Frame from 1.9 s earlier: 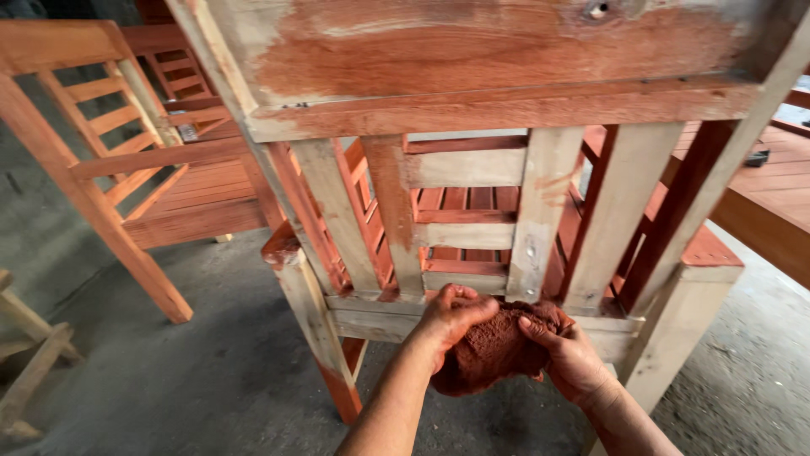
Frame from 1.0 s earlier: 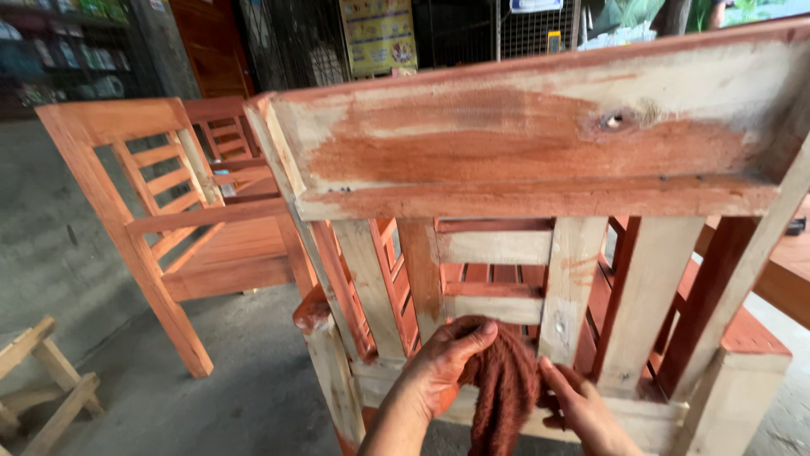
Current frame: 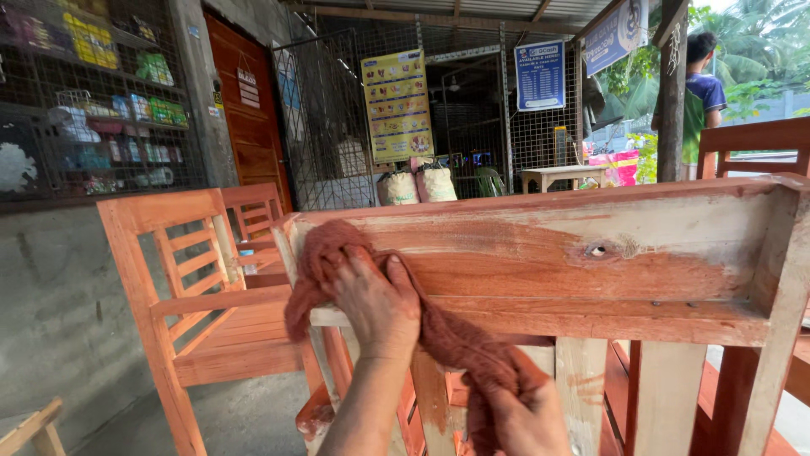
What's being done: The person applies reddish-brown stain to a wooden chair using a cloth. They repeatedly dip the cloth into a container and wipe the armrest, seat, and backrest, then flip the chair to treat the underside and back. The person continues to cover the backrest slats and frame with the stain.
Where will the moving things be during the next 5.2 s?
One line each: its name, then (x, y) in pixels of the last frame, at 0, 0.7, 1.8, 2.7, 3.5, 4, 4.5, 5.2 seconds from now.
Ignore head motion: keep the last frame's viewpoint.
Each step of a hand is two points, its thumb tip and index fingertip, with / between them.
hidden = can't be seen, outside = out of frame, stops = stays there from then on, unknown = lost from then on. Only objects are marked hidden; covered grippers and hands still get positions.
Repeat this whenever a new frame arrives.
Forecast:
reddish-brown stained cloth: (430, 327) (458, 308) (455, 346) (447, 353) (460, 362) (401, 378) (410, 393) (415, 382)
left hand: (396, 257)/(357, 243) (419, 267)/(431, 237) (397, 278)/(358, 266) (388, 303)/(370, 291) (414, 332)/(439, 304) (353, 316)/(347, 301) (366, 318)/(357, 303) (374, 318)/(380, 291)
right hand: (481, 377)/(476, 360) (505, 365)/(504, 352) (494, 378)/(482, 378) (491, 379)/(479, 367) (509, 379)/(502, 361) (421, 406)/(413, 381) (423, 414)/(413, 386) (432, 405)/(423, 379)

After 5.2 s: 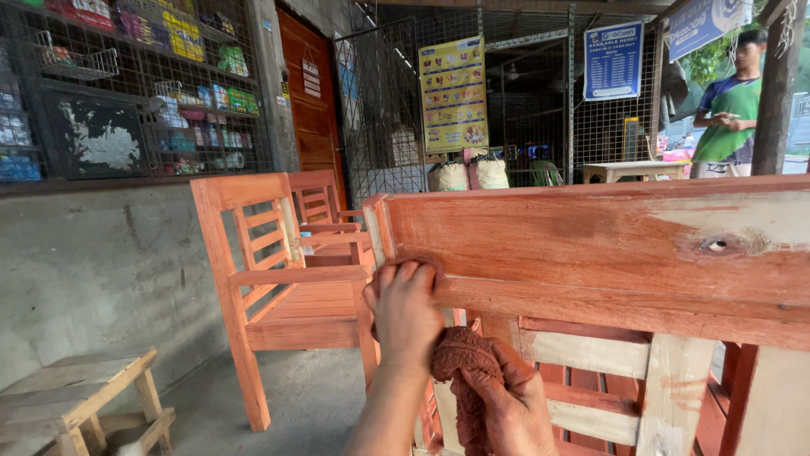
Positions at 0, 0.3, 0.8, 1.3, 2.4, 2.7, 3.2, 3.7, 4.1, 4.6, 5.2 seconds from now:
reddish-brown stained cloth: (456, 350) (449, 350) (577, 353) (674, 374) outside (591, 293) (495, 292) outside outside (789, 332) outside
left hand: (422, 293)/(428, 271) (422, 294)/(433, 268) (585, 302)/(584, 297) (673, 316)/(686, 300) (789, 253)/outside (542, 228)/(557, 198) (422, 258)/(406, 236) (762, 292)/(742, 220) (780, 329)/(772, 252) (691, 318)/(693, 251) outside
right hand: (469, 369)/(462, 347) (468, 369)/(461, 344) (600, 386)/(601, 370) (717, 413)/(701, 383) outside (638, 322)/(630, 311) (558, 310)/(549, 311) outside outside outside outside

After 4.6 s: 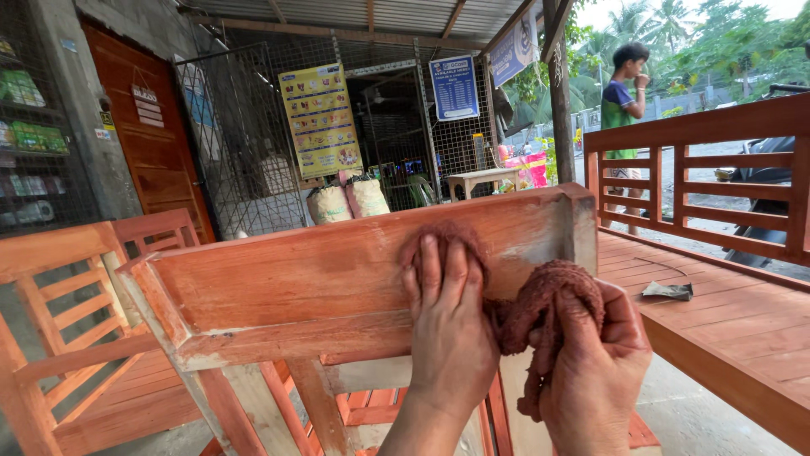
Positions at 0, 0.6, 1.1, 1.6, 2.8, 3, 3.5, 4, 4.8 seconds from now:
reddish-brown stained cloth: (525, 304) (615, 295) (605, 299) (603, 293) (589, 282) (566, 283) (487, 306) (531, 298) (515, 312)
left hand: (476, 306)/(469, 255) (562, 291)/(562, 230) (537, 273)/(555, 250) (560, 310)/(565, 281) (530, 286)/(537, 260) (511, 289)/(512, 283) (427, 297)/(434, 267) (488, 304)/(475, 270) (466, 312)/(462, 289)
right hand: (571, 290)/(571, 291) (687, 291)/(685, 296) (685, 287)/(686, 292) (653, 283)/(658, 287) (642, 250)/(642, 254) (604, 263)/(600, 266) (541, 290)/(536, 287) (550, 294)/(547, 289) (540, 287)/(535, 285)

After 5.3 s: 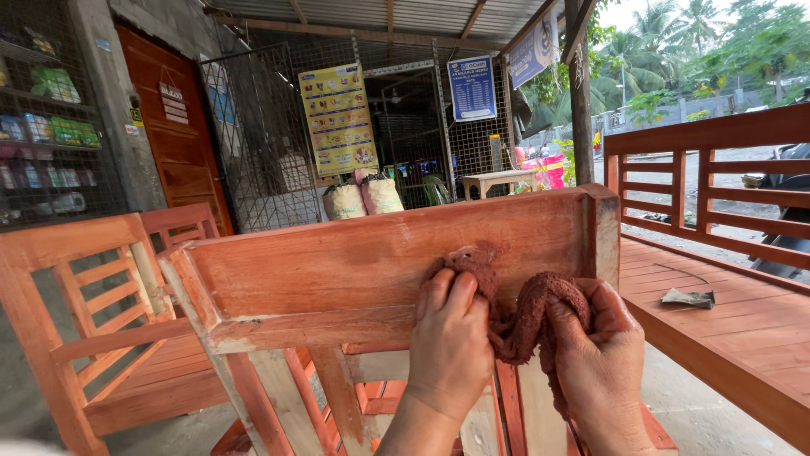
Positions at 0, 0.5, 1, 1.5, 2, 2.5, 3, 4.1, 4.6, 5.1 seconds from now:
reddish-brown stained cloth: (525, 317) (514, 296) (475, 289) (477, 255) (252, 280) (526, 245) (231, 274) (559, 270) (558, 298) (567, 296)
partly stained wooden armchair: (402, 365) (402, 365) (402, 365) (402, 365) (402, 365) (402, 365) (402, 365) (402, 365) (402, 365) (421, 361)
left hand: (477, 316)/(480, 297) (461, 268)/(460, 218) (400, 283)/(411, 264) (492, 305)/(470, 239) (296, 291)/(243, 276) (547, 292)/(554, 265) (241, 275)/(216, 265) (585, 307)/(585, 298) (562, 327)/(578, 300) (584, 345)/(597, 338)
right hand: (552, 296)/(550, 293) (547, 305)/(545, 301) (533, 287)/(529, 280) (575, 246)/(488, 215) (626, 251)/(598, 250) (675, 268)/(634, 272) (654, 267)/(618, 268) (676, 328)/(649, 327) (619, 378)/(614, 371) (576, 400)/(592, 385)

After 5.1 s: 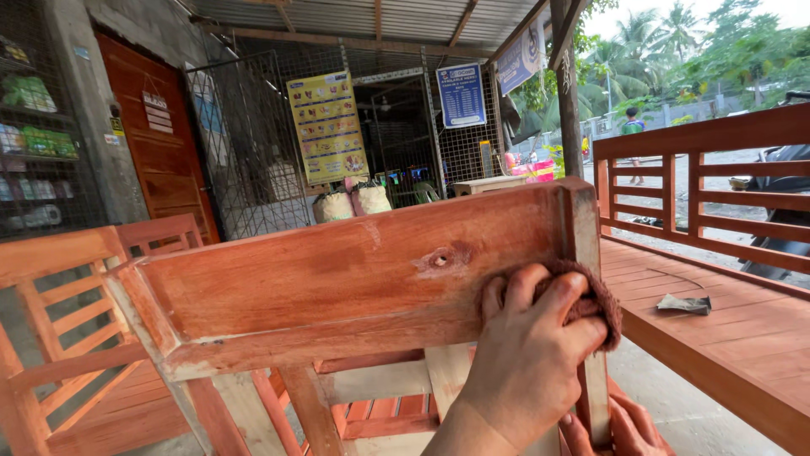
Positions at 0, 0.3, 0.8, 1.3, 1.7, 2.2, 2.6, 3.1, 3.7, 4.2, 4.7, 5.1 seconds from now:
reddish-brown stained cloth: (567, 298) (645, 289) (457, 325) (297, 384) (479, 362) (149, 382) (340, 362) outside outside outside outside (316, 429)
partly stained wooden armchair: (402, 377) (457, 386) (472, 399) (511, 432) stops
left hand: (588, 353)/(601, 345) (701, 352)/(699, 345) (498, 396)/(509, 385) (367, 434)/(363, 431) (557, 417)/(544, 401) (174, 421)/(149, 378) (460, 347)/(463, 325) (298, 400)/(295, 350) (327, 447)/(304, 446) outside outside outside/(254, 428)
right hand: (578, 413)/(595, 395) (634, 415)/(657, 394) (702, 413)/(725, 405) (624, 355)/(579, 311) (631, 319)/(575, 315) (584, 332)/(555, 344) (600, 343)/(547, 325) (555, 352)/(524, 353) (405, 439)/(384, 449) (376, 437)/(369, 440) (419, 438)/(371, 453) (349, 442)/(319, 397)

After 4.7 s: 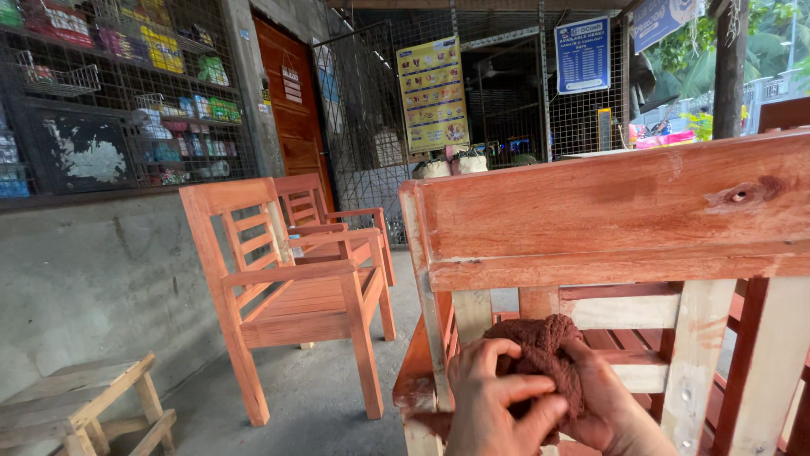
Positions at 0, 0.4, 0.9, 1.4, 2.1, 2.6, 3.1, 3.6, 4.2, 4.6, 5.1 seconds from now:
reddish-brown stained cloth: (534, 361) (502, 304) (418, 288) (419, 177) (428, 293) (426, 289) (433, 313) (474, 308) (471, 315) (472, 359) (478, 343)
left hand: (545, 392)/(533, 365) (460, 335)/(467, 296) (432, 286)/(410, 280) (414, 201)/(410, 174) (428, 321)/(423, 296) (424, 312)/(421, 289) (434, 331)/(426, 313) (505, 332)/(487, 315) (490, 336)/(472, 310) (501, 357)/(478, 335) (503, 360)/(459, 334)
right hand: (558, 335)/(520, 340) (529, 310)/(500, 289) (535, 275)/(537, 274) (529, 273)/(530, 266) (528, 271)/(529, 267) (527, 271)/(528, 269) stops

